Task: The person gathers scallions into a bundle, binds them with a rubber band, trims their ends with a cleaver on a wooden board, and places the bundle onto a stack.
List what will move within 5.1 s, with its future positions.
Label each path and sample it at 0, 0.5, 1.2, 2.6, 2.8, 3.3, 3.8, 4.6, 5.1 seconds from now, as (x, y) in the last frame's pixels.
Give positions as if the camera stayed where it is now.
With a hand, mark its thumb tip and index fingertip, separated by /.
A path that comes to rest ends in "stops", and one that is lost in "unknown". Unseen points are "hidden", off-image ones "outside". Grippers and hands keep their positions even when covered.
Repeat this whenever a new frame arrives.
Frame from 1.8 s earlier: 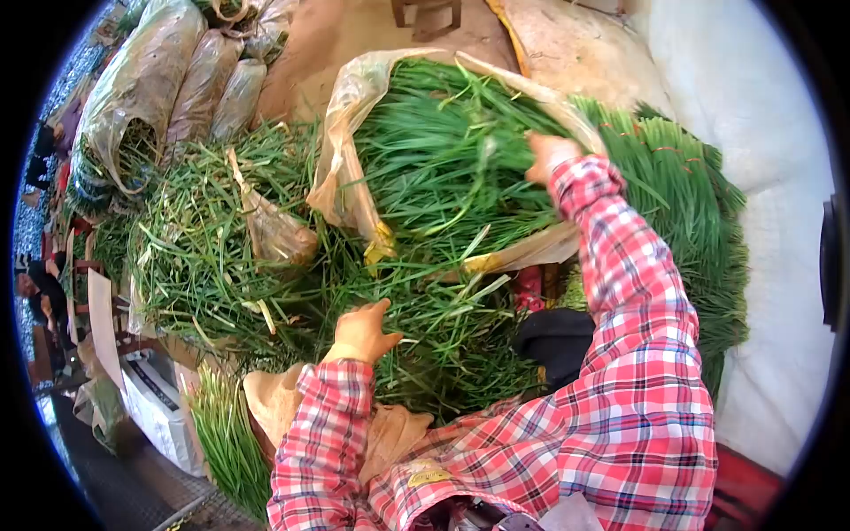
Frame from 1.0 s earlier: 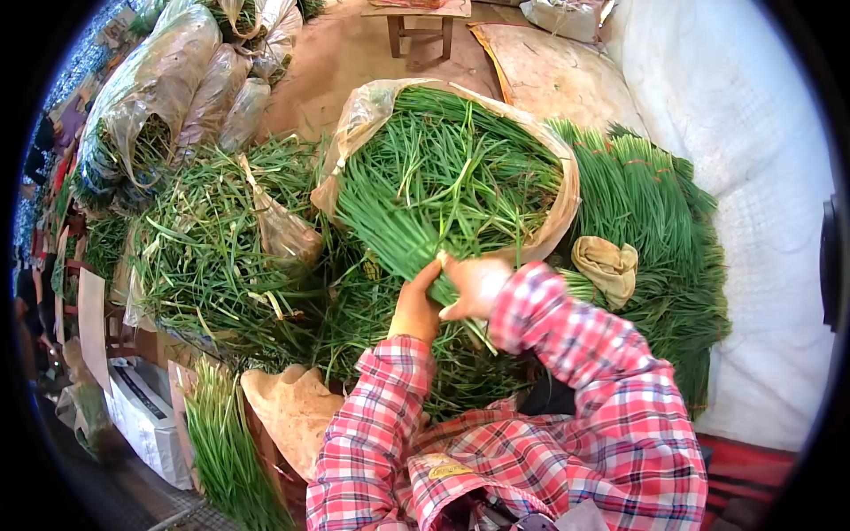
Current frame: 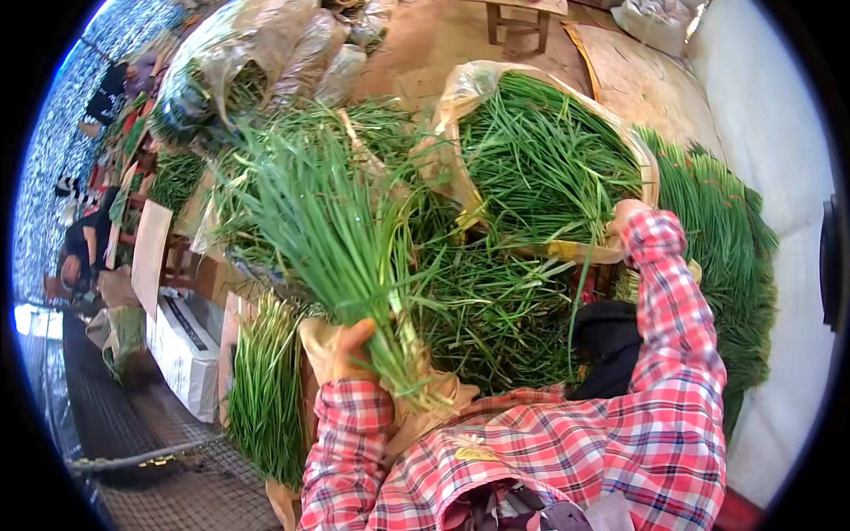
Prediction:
bunch of green scallions: (339, 259) (352, 236) (335, 283) (390, 398) (388, 372) (411, 375) (372, 403) (371, 394) (371, 382)
left hand: (369, 324)/(374, 298) (432, 355)/(420, 316) (394, 339)/(374, 299) (336, 427)/(309, 394) (328, 422)/(324, 379) (391, 472)/(388, 444) (331, 461)/(323, 433) (357, 469)/(338, 431) (374, 461)/(365, 440)
right hand: (605, 230)/(611, 230) (381, 330)/(374, 292) (412, 353)/(413, 286) (424, 314)/(384, 304) (391, 356)/(366, 319) (495, 208)/(445, 211) (506, 276)/(510, 251) (568, 168)/(544, 161) (403, 345)/(407, 304)

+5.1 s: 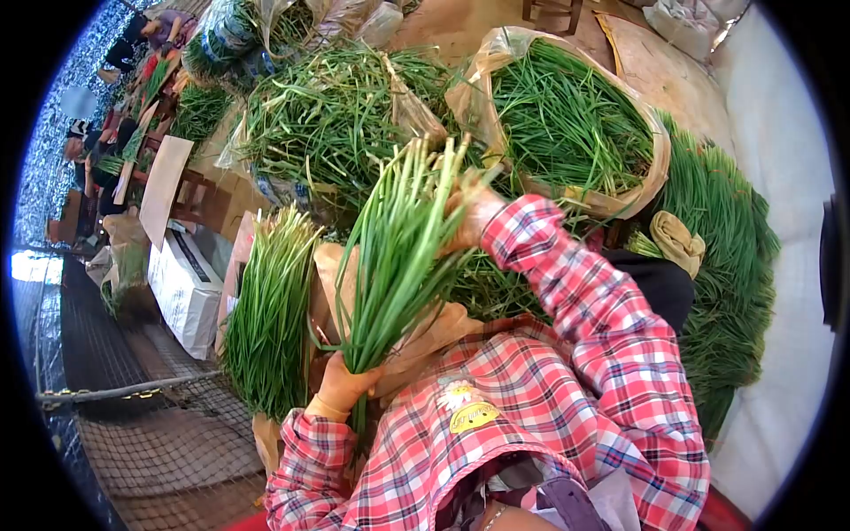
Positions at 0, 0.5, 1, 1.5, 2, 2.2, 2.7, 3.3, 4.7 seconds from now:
bunch of green scallions: (393, 279) (390, 273) (402, 294) (401, 282) (406, 292) (408, 282) (411, 285) (414, 290) (398, 288)
left hand: (384, 367)/(377, 345) (370, 351)/(355, 322) (371, 356)/(359, 325) (375, 356)/(358, 321) (377, 352)/(365, 320) (377, 353)/(360, 317) (380, 350)/(363, 317) (368, 360)/(351, 314) (378, 366)/(362, 324)
right hand: (431, 241)/(437, 207) (516, 173)/(525, 142) (435, 211)/(434, 189) (433, 195)/(447, 166) (426, 230)/(440, 221) (455, 142)/(448, 147) (465, 210)/(476, 189) (488, 191)/(485, 189) (433, 219)/(435, 228)

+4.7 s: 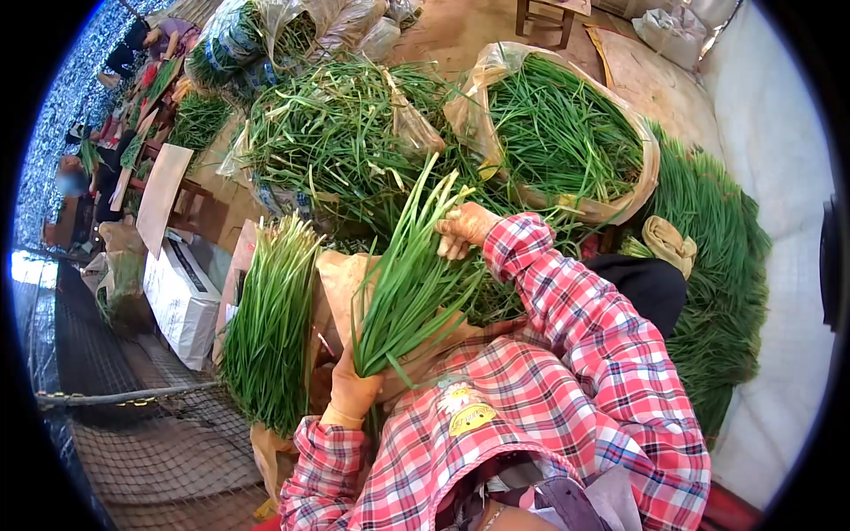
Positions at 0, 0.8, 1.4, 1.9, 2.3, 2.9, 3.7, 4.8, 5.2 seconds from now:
bunch of green scallions: (401, 292) (355, 267) (378, 276) (373, 270) (394, 269) (374, 265) (422, 242) (376, 287) (353, 287)
left hand: (382, 369)/(365, 327) (353, 361)/(354, 366) (375, 370)/(376, 359) (370, 357)/(377, 355) (389, 355)/(394, 350) (370, 334)/(379, 344) (457, 323)/(430, 275) (388, 376)/(388, 367) (371, 378)/(377, 367)
right hand: (434, 225)/(436, 234) (524, 150)/(512, 149) (531, 122)/(510, 122) (507, 155)/(500, 153) (432, 250)/(434, 250) (499, 288)/(502, 279) (402, 235)/(409, 215) (459, 172)/(454, 177) (454, 296)/(434, 263)

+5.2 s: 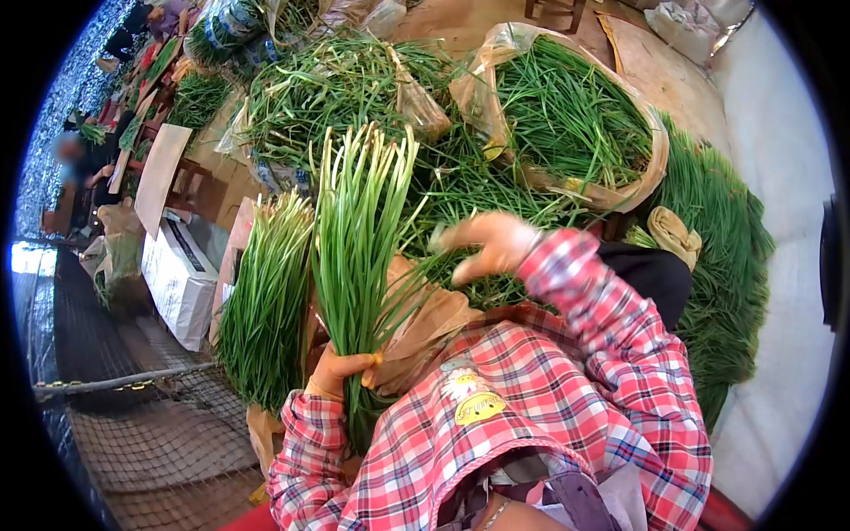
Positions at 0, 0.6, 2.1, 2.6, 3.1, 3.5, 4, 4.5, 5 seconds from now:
bunch of green scallions: (353, 265) (344, 271) (378, 265) (379, 260) (342, 266) (351, 220) (467, 145) (439, 238) (437, 258)
left hand: (370, 361)/(377, 350) (359, 374)/(372, 361) (384, 352)/(379, 325) (390, 350)/(379, 314) (365, 357)/(364, 331) (389, 324)/(386, 286) (498, 239)/(491, 209) (364, 191)/(374, 163) (324, 262)/(345, 210)
right hand: (458, 277)/(438, 243) (457, 286)/(459, 224) (478, 156)/(477, 157) (411, 199)/(409, 198) (535, 172)/(530, 158) (453, 271)/(419, 240) (456, 137)/(426, 128) (449, 272)/(436, 243) (458, 275)/(442, 256)

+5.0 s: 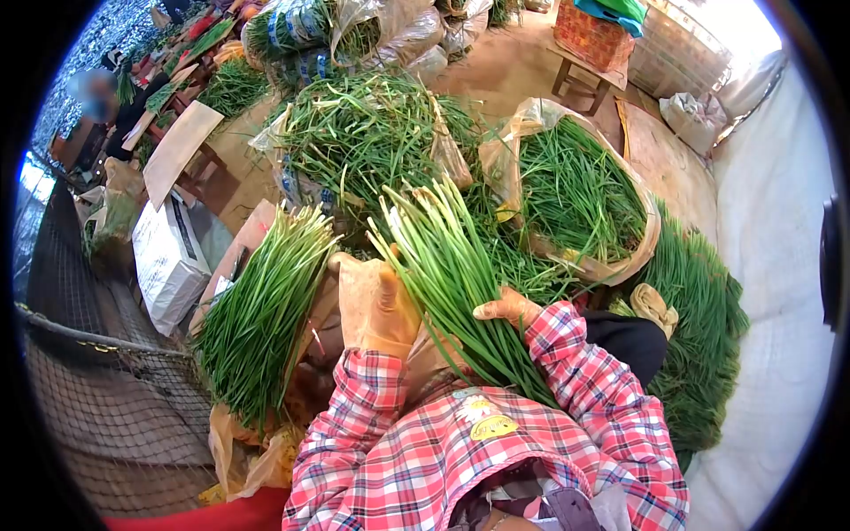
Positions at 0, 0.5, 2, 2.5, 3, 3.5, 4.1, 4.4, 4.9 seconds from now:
bunch of green scallions: (462, 292) (444, 310) (459, 321) (426, 285) (499, 255) (421, 242) (445, 245) (444, 252) (353, 229)
left hand: (378, 270)/(391, 232) (415, 239)/(428, 205) (442, 266)/(442, 249) (383, 214)/(379, 192) (374, 176)/(386, 164) (425, 163)/(420, 148) (485, 188)/(480, 155) (476, 197)/(476, 172) (258, 167)/(258, 157)
right hand: (473, 312)/(457, 295) (474, 331)/(442, 334) (474, 274)/(477, 268) (470, 277)/(474, 185) (514, 268)/(476, 245) (490, 311)/(475, 298) (471, 186)/(471, 170) (477, 184)/(477, 183) (547, 243)/(546, 228)

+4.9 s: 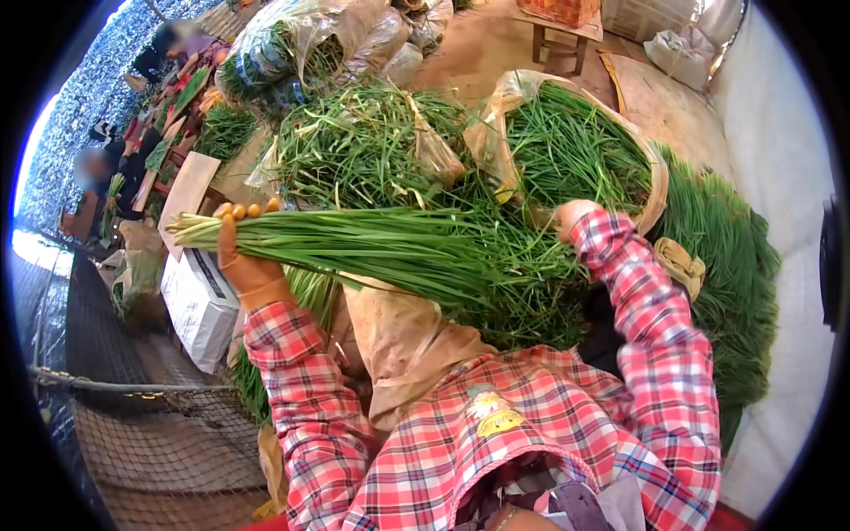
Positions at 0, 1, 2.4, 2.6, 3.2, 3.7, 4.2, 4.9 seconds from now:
bunch of green scallions: (352, 243) (263, 348) (309, 334) stops
left hand: (232, 215)/(231, 207) (262, 276)/(251, 263) (287, 326)/(267, 318) (295, 327)/(274, 320) (285, 353)/(277, 327) (307, 323)/(286, 318) (304, 324)/(284, 318) (296, 327)/(277, 319)
right hand: (541, 218)/(539, 202) (424, 273)/(415, 250) (257, 384)/(255, 388) (262, 379)/(260, 379) (226, 381)/(228, 377) (231, 380)/(237, 379) (252, 371)/(255, 377) (242, 403)/(240, 414)

